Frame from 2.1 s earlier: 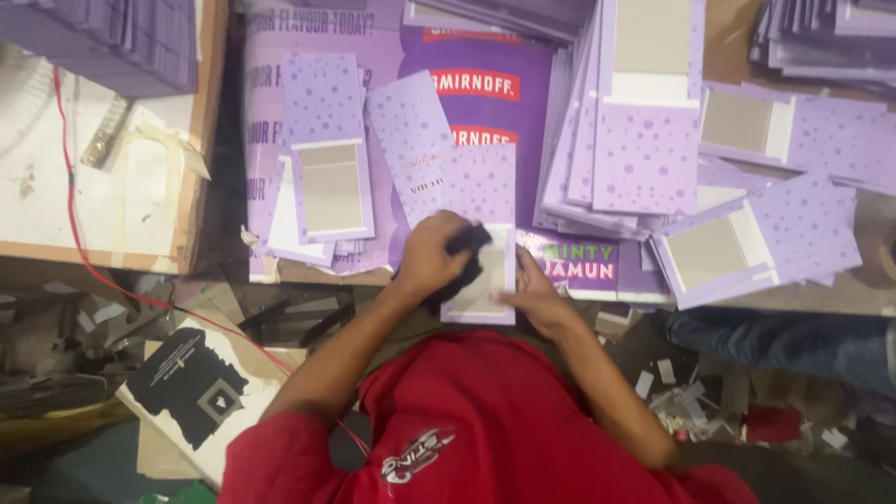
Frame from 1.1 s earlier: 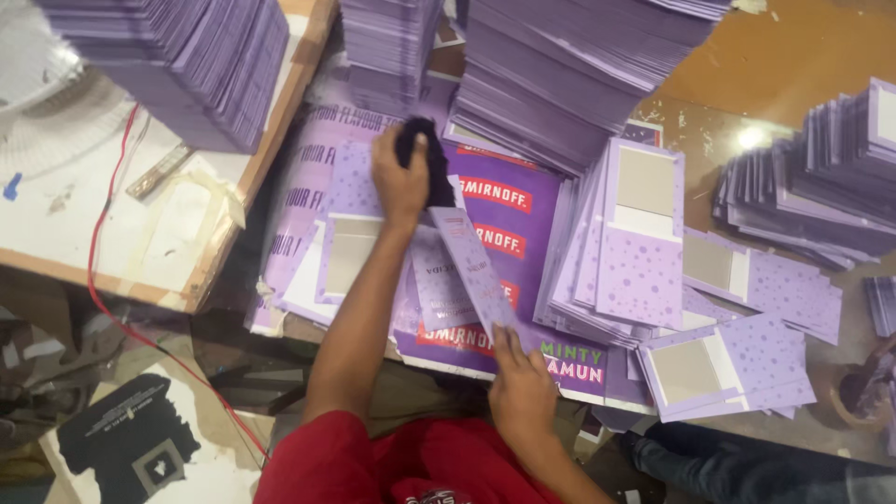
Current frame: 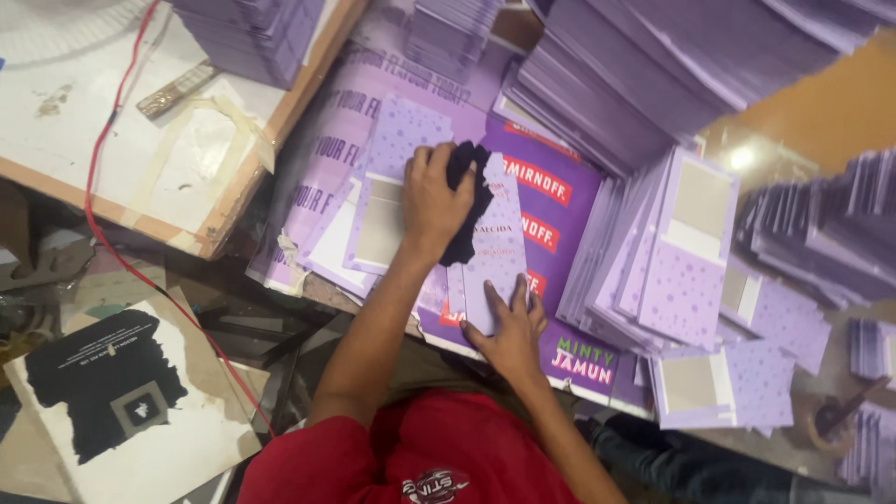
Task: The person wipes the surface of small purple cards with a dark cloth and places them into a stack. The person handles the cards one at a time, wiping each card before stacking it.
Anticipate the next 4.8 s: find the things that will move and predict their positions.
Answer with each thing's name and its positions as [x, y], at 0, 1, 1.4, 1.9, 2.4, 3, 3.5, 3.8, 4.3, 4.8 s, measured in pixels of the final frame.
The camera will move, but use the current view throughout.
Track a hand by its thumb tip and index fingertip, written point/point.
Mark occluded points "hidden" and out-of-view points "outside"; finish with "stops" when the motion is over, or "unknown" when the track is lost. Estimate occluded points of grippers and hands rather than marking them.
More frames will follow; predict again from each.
dark cloth: [465, 199] [473, 306] [482, 189] [456, 333] [463, 357] [475, 359] [477, 369] [476, 365] [527, 289] [524, 264]
purple dotted card: [490, 245] [475, 227] [489, 252] [469, 238] [494, 263] stops
purple dotted card: [692, 249] [692, 249] [692, 249] [692, 249] [692, 249] [691, 261] [686, 257] [762, 279] [567, 337] [526, 313]
left hand: [474, 168]/[460, 148] [516, 302]/[509, 281] [506, 160]/[498, 139] [474, 341]/[479, 320] [458, 368]/[462, 351] [465, 373]/[470, 350] [467, 381]/[475, 358] [465, 377]/[474, 355] [520, 288]/[527, 261] [541, 281]/[553, 264]
right hand: [462, 327]/[487, 285] [461, 336]/[535, 289] [462, 327]/[530, 275] [472, 338]/[520, 282] [651, 294]/[714, 281] [631, 288]/[716, 277] [645, 278]/[698, 253] [773, 290]/[740, 272] [615, 347]/[553, 309] [557, 356]/[548, 339]

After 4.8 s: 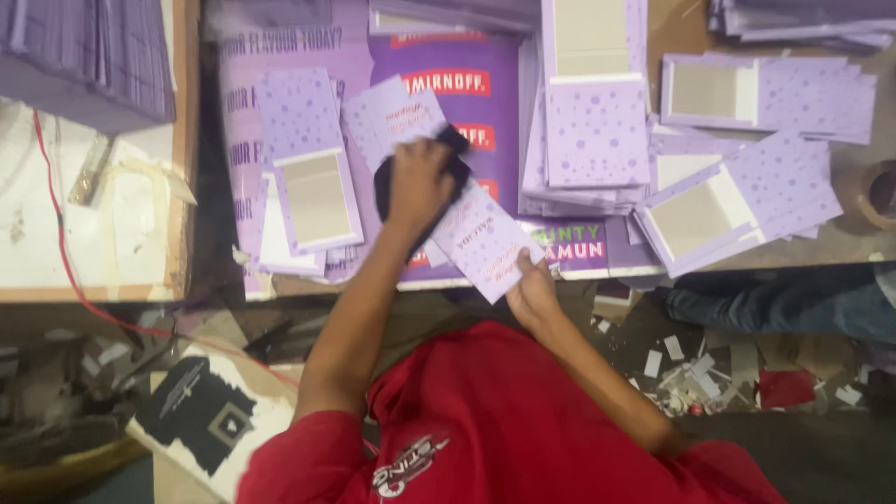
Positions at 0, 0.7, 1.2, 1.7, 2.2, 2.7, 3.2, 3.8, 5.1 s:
dark cloth: [427, 179] [463, 232] [490, 312] [463, 354] [371, 158] [417, 144] [422, 236] [441, 239] [414, 254]
purple dotted card: [469, 224] [473, 221] [446, 208] [443, 170] [419, 187] [419, 188] [407, 167] [412, 176] [398, 181]
purple dotted card: [595, 78] [595, 78] [595, 78] [595, 78] [595, 78] [595, 78] [595, 78] [595, 78] [590, 58]
left hand: [452, 188]/[455, 166] [479, 205]/[473, 180] [485, 329]/[488, 310] [456, 360]/[462, 346] [364, 151]/[350, 138] [425, 164]/[420, 135] [442, 264]/[448, 252] [461, 262]/[462, 243] [384, 238]/[402, 228]
right hand: [522, 252]/[511, 240] [529, 247]/[508, 239] [532, 242]/[506, 237] [463, 241]/[448, 220] [427, 278]/[435, 247] [424, 269]/[467, 210] [435, 271]/[480, 206] [440, 269]/[482, 206] [543, 140]/[602, 66]

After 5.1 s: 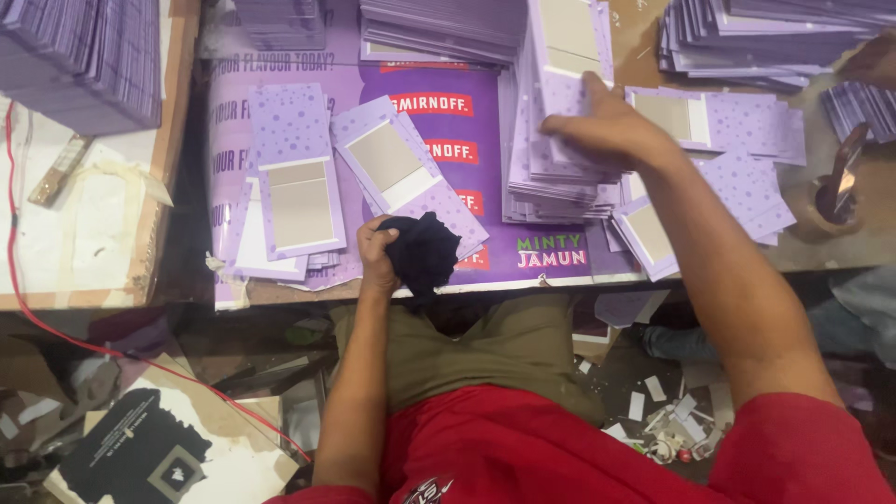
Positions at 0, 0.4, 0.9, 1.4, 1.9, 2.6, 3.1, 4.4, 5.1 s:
dark cloth: [421, 252] [421, 250] [422, 252] [430, 253] [425, 250] [430, 253] [427, 252] [413, 169] [417, 160]
purple dotted card: [577, 77] [585, 70] [571, 84] [580, 78] [579, 72] [608, 29] [587, 80] [453, 224] [454, 221]
left hand: [393, 234]/[410, 226] [392, 234]/[409, 226] [393, 236]/[412, 223] [399, 239]/[418, 226] [401, 238]/[419, 226] [405, 238]/[422, 227] [415, 256]/[421, 241] [452, 167]/[442, 148] [444, 151]/[433, 132]
right hand: [547, 128]/[592, 70] [562, 116]/[583, 77] [559, 138]/[616, 56] [537, 142]/[579, 123] [534, 141]/[582, 113] [598, 93]/[604, 96] [701, 144]/[609, 90] [503, 257]/[487, 252] [500, 251]/[488, 245]

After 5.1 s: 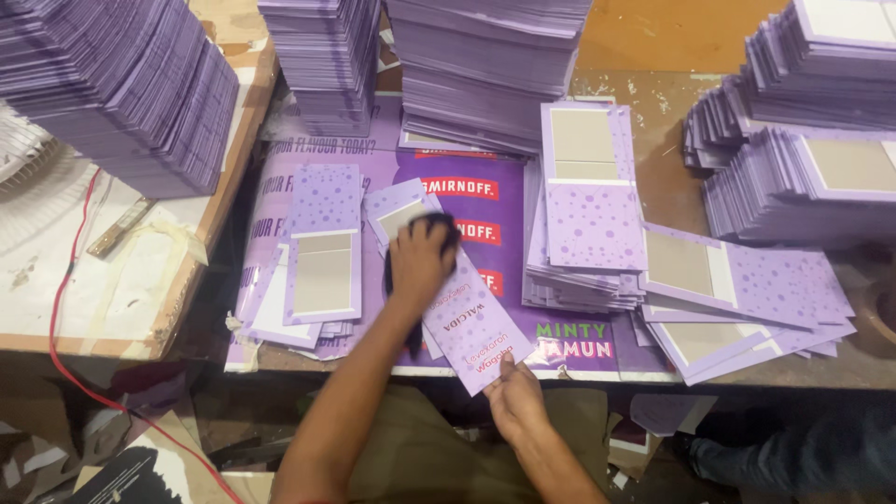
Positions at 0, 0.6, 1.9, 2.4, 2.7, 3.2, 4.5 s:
dark cloth: [427, 252] [445, 306] [459, 419] [415, 315] [394, 278] [401, 256] [415, 361]
purple dotted card: [462, 311] [428, 309] [442, 311] [448, 340] [450, 349] [459, 299] [438, 301]
left hand: [455, 245]/[445, 226] [452, 307]/[451, 291] [481, 405]/[480, 408] [442, 314]/[434, 285] [414, 284]/[393, 256] [417, 268]/[399, 241] [438, 344]/[435, 357]
right hand: [505, 351]/[494, 342] [493, 366]/[481, 356] [524, 355]/[492, 351] [508, 368]/[491, 356] [510, 390]/[495, 376] [435, 401]/[452, 360] [404, 289]/[398, 229]

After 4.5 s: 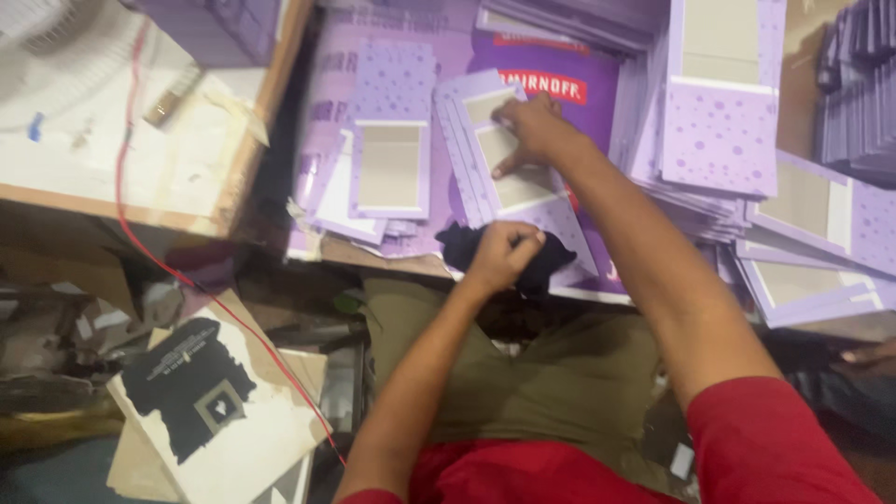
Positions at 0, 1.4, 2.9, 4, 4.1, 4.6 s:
dark cloth: [507, 255] [480, 141] [502, 157] [514, 359] [513, 372] [512, 358]
purple dotted card: [529, 200] [516, 226] [546, 204] [530, 189] [530, 193] [545, 206]
left hand: [534, 240]/[527, 253] [532, 126]/[511, 106] [554, 149]/[538, 131] [528, 356]/[535, 355] [528, 360]/[536, 359] [512, 346]/[524, 340]
right hand: [496, 184]/[495, 119] [556, 293]/[549, 282] [557, 300]/[559, 280] [519, 290]/[570, 229] [512, 288]/[566, 223] [661, 268]/[574, 248]

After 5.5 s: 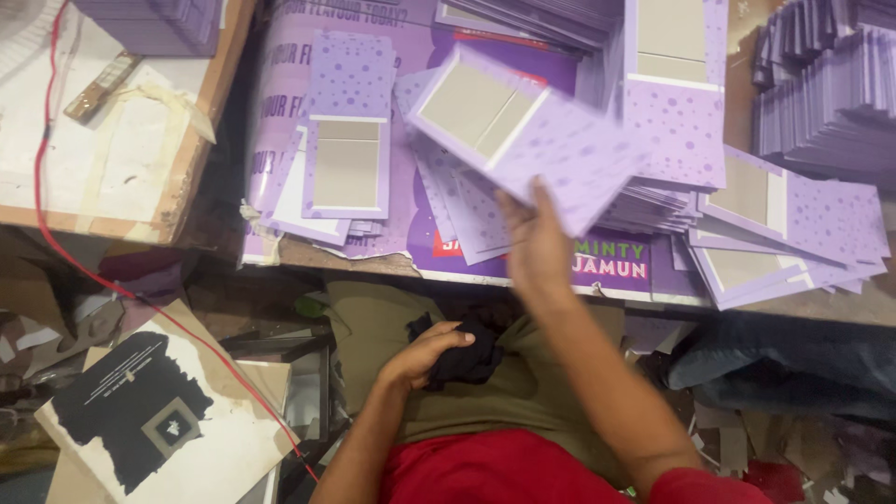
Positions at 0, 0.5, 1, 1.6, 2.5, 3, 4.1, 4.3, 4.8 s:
dark cloth: [462, 353] [460, 370] [472, 359] [469, 358] [477, 342] [504, 257] [481, 168] [498, 193] [485, 303]
purple dotted card: [525, 140] [494, 162] [494, 162] [494, 162] [494, 162] [494, 162] hidden hidden hidden
purple dotted card: [673, 80] [673, 80] [684, 97] [685, 90] [766, 151] [487, 206] [504, 191] [506, 180] [501, 182]
left hand: [470, 339]/[483, 336] [473, 330]/[479, 316] [484, 345]/[497, 347] [477, 344]/[491, 345] [466, 337]/[473, 301] [550, 253]/[536, 235] [533, 159]/[518, 129] [556, 211]/[550, 187] [503, 286]/[502, 299]
right hand: [536, 182]/[538, 167] [453, 291]/[444, 278] [633, 161]/[683, 160] [624, 144]/[650, 157] [865, 238]/[726, 173] [563, 267]/[539, 255] [500, 282]/[561, 233] [506, 281]/[579, 249] [513, 280]/[573, 243]

